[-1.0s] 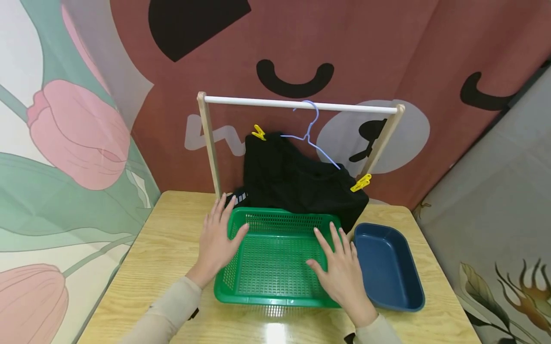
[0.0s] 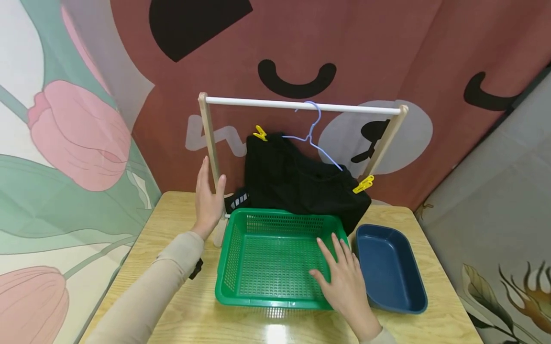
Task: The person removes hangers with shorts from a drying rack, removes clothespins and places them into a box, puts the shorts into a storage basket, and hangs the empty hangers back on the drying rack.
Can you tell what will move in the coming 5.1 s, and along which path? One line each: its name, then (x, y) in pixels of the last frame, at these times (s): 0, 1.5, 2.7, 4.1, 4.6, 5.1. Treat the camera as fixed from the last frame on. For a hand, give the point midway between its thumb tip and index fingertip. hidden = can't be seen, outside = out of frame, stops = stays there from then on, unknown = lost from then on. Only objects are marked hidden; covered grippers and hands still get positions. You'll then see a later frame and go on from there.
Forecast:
light blue wire hanger: (310, 140) (310, 140) (310, 142) (316, 130) (302, 142) (301, 174)
black shorts: (300, 185) (300, 185) (300, 186) (298, 182) (303, 186) (306, 207)
yellow clothespin: (364, 184) (364, 184) (366, 185) (380, 181) (389, 183) (397, 211)
yellow clothespin: (261, 134) (261, 134) (261, 134) (260, 122) (246, 145) (239, 180)
left hand: (218, 166) (216, 146) stops
right hand: (316, 255) (318, 238) (366, 187) (366, 184) (373, 184) (381, 210)

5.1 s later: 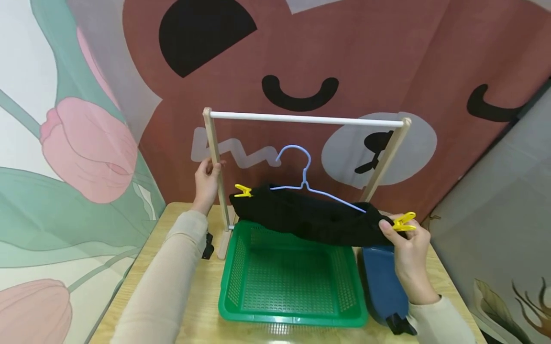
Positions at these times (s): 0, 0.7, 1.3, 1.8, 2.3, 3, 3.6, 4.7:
light blue wire hanger: (305, 185) (299, 220) (301, 218) (301, 216) (299, 218) (299, 216) (294, 215) (294, 218)
black shorts: (310, 218) (303, 240) (304, 240) (303, 238) (302, 239) (303, 239) (298, 239) (297, 241)
yellow clothespin: (403, 223) (391, 254) (393, 254) (392, 250) (390, 250) (389, 249) (384, 246) (384, 244)
yellow clothespin: (244, 191) (240, 226) (239, 223) (237, 219) (235, 221) (232, 224) (228, 222) (228, 228)
left hand: (221, 159) (215, 159) (204, 171) (212, 195) (225, 214) (231, 227) (229, 228) (233, 237)
right hand: (387, 222) (376, 254) (377, 253) (377, 249) (375, 249) (375, 248) (368, 245) (369, 243)

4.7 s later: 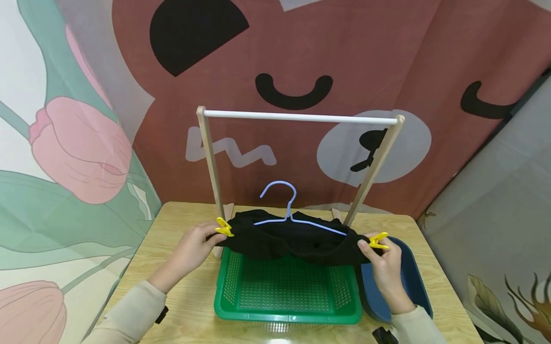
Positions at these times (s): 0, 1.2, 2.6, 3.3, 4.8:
light blue wire hanger: (289, 217) (283, 211) (273, 209) (276, 213) (279, 215)
yellow clothespin: (378, 242) (368, 224) (358, 216) (360, 222) (362, 228)
yellow clothespin: (224, 227) (219, 224) (211, 228) stops
left hand: (229, 237) (223, 233) (215, 238) stops
right hand: (363, 241) (367, 233) (384, 235) (378, 222) (370, 226)

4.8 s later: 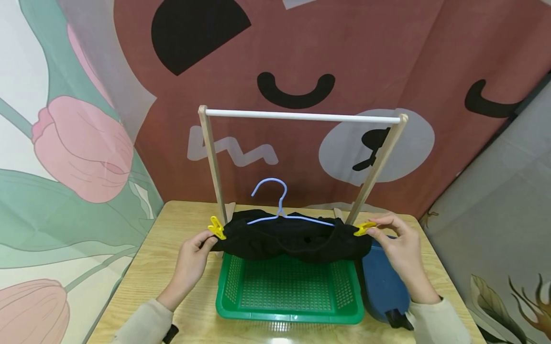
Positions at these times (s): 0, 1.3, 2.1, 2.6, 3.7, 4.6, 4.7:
yellow clothespin: (364, 228) (379, 247) (386, 266) (388, 281) (382, 282) stops
right hand: (372, 226) (384, 241) (384, 262) (385, 276) (389, 257) (384, 227) (381, 223)

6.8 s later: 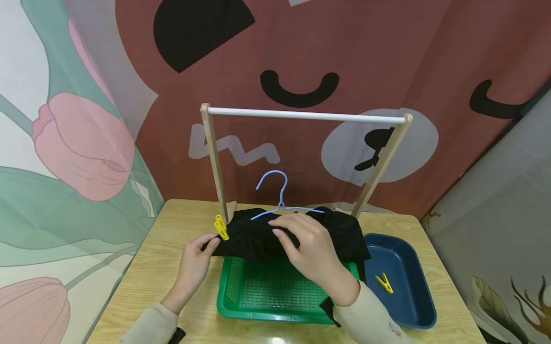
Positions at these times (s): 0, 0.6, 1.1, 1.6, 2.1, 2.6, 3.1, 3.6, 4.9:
yellow clothespin: (221, 227) (222, 227) (222, 228) (221, 226) (218, 226) (218, 229) (222, 230) (223, 228) (251, 238)
right hand: (273, 229) (244, 230) (228, 227) (220, 223) (217, 221) (219, 230) (220, 231) (222, 229) (245, 241)

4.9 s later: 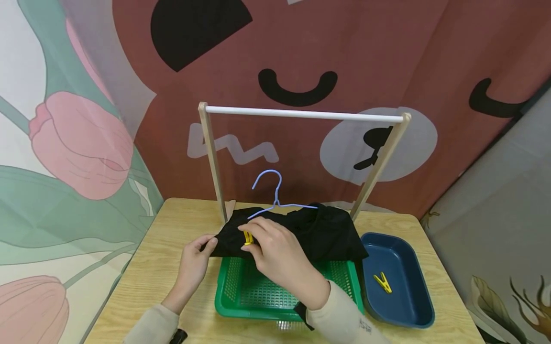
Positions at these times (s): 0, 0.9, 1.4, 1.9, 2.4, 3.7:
yellow clothespin: (248, 237) (288, 249) (307, 263) (329, 270) (348, 272) (394, 276)
right hand: (242, 240) (283, 252) (303, 263) (324, 270) (344, 272) (392, 275)

